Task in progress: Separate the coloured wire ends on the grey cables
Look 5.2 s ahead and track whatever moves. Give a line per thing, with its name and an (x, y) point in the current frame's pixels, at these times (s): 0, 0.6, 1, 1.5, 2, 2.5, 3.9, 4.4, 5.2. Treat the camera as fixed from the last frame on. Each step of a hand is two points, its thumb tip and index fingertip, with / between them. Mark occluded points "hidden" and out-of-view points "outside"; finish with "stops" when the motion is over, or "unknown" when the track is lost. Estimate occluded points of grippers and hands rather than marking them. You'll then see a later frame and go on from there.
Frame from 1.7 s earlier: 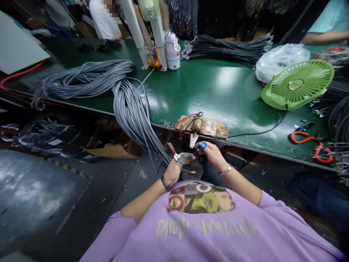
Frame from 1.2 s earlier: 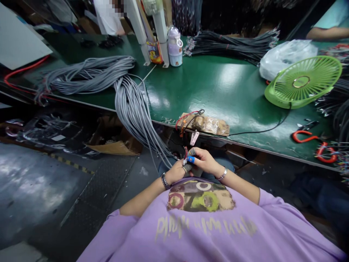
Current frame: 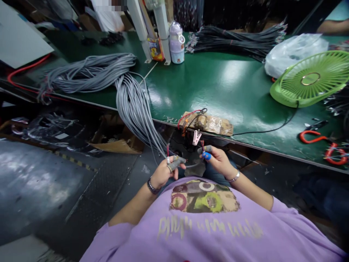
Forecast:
grey cables with coloured wire ends: (183, 165) (184, 157) (185, 156) (188, 157) (185, 157) (185, 158) (189, 159) (192, 153) (191, 155)
left hand: (181, 161)/(183, 166) (187, 158)/(194, 152) (188, 153)/(191, 153) (195, 160)/(193, 164) (189, 154)/(188, 159) (188, 154)/(186, 160) (193, 158)/(190, 163) (198, 152)/(195, 158) (198, 154)/(195, 160)
right hand: (204, 154)/(199, 154) (189, 161)/(188, 165) (191, 158)/(191, 160) (189, 154)/(191, 155) (192, 151)/(193, 154) (192, 154)/(195, 156) (203, 138)/(198, 144) (199, 130)/(192, 138) (198, 132)/(193, 136)

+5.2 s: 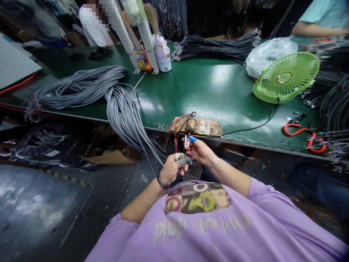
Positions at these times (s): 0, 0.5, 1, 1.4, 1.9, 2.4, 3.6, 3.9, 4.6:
left hand: (191, 157)/(188, 163) (190, 154)/(188, 160) (189, 156)/(188, 162) (185, 154)/(186, 159) (185, 152)/(186, 158) (186, 155)/(187, 160) (183, 157)/(183, 162) (189, 161)/(187, 166) (189, 160)/(187, 165)
right hand: (189, 135)/(185, 140) (192, 132)/(185, 142) (193, 132)/(184, 138) (190, 135)/(186, 140) (189, 135)/(186, 139) (192, 133)/(185, 140) (191, 137)/(184, 147) (185, 158)/(186, 157) (184, 157)/(185, 156)

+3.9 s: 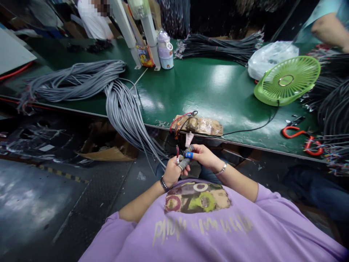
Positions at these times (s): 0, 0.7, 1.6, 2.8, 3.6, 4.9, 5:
left hand: (190, 159)/(187, 165) (189, 158)/(187, 164) (186, 152)/(187, 158) (188, 151)/(187, 158) (188, 153)/(187, 159) stops
right hand: (185, 157)/(187, 156) (185, 155)/(185, 154) (190, 138)/(187, 144) (190, 133)/(186, 141) (192, 132)/(186, 139) (195, 133)/(186, 144) (194, 142)/(187, 149)

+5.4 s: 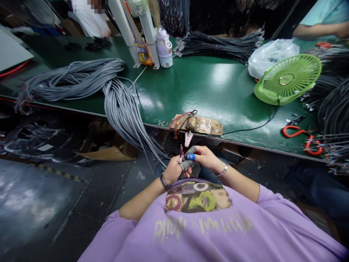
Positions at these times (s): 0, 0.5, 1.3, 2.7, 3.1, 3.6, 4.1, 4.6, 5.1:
grey cables with coloured wire ends: (184, 160) (181, 157) (181, 157) (181, 153) (179, 155) (180, 153) (179, 154) (182, 159) (179, 157)
left hand: (193, 161)/(190, 165) (187, 155)/(186, 159) (187, 155)/(185, 159) (186, 150)/(185, 156) (184, 153)/(184, 157) (185, 152)/(184, 156) (185, 153)/(184, 157) (191, 160)/(188, 163) (184, 155)/(184, 160)
right hand: (187, 157)/(188, 157) (187, 154)/(190, 154) (193, 136)/(188, 144) (190, 134)/(185, 138) (193, 131)/(186, 142) (190, 133)/(186, 140) (192, 135)/(186, 144) (187, 156)/(188, 157) (186, 152)/(189, 155)

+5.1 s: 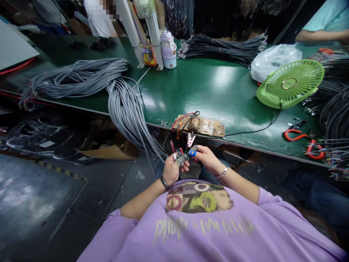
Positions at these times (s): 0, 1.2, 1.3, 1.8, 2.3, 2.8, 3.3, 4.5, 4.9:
grey cables with coloured wire ends: (181, 156) (182, 152) (183, 152) (183, 153) (181, 153) (178, 155) (179, 151) (177, 154) (184, 163)
left hand: (187, 155)/(186, 160) (189, 151)/(189, 157) (190, 151)/(189, 157) (190, 153)/(189, 158) (187, 151)/(186, 155) (183, 152)/(183, 155) (183, 148)/(182, 151) (181, 151)/(185, 153) (189, 164)/(191, 162)
right hand: (189, 153)/(191, 155) (195, 135)/(189, 143) (195, 134)/(188, 142) (196, 131)/(188, 138) (191, 134)/(186, 138) (194, 136)/(188, 143) (196, 133)/(189, 141) (199, 134)/(193, 142) (188, 162)/(187, 158)

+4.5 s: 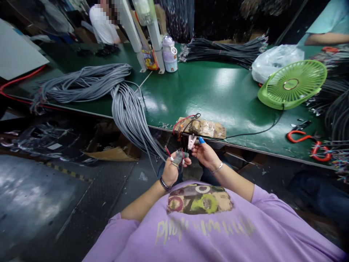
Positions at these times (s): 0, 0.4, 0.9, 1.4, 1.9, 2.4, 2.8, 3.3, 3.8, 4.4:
grey cables with coloured wire ends: (178, 156) (185, 165) (188, 161) (187, 161) (186, 161) (187, 162) (185, 161) (184, 160) (185, 160) (186, 157)
left hand: (182, 153)/(186, 155) (191, 166)/(192, 164) (191, 162)/(188, 165) (191, 160)/(191, 166) (191, 161)/(191, 167) (193, 162)/(191, 166) (187, 158)/(189, 165) (186, 158)/(187, 164) (188, 159)/(189, 167) (189, 156)/(190, 161)
right hand: (200, 136)/(194, 144) (189, 164)/(188, 160) (191, 157)/(193, 157) (190, 158)/(192, 158) (187, 158)/(187, 158) (189, 157)/(192, 158) (189, 157)/(192, 157) (194, 150)/(194, 154) (187, 156)/(189, 158) (196, 135)/(190, 145)

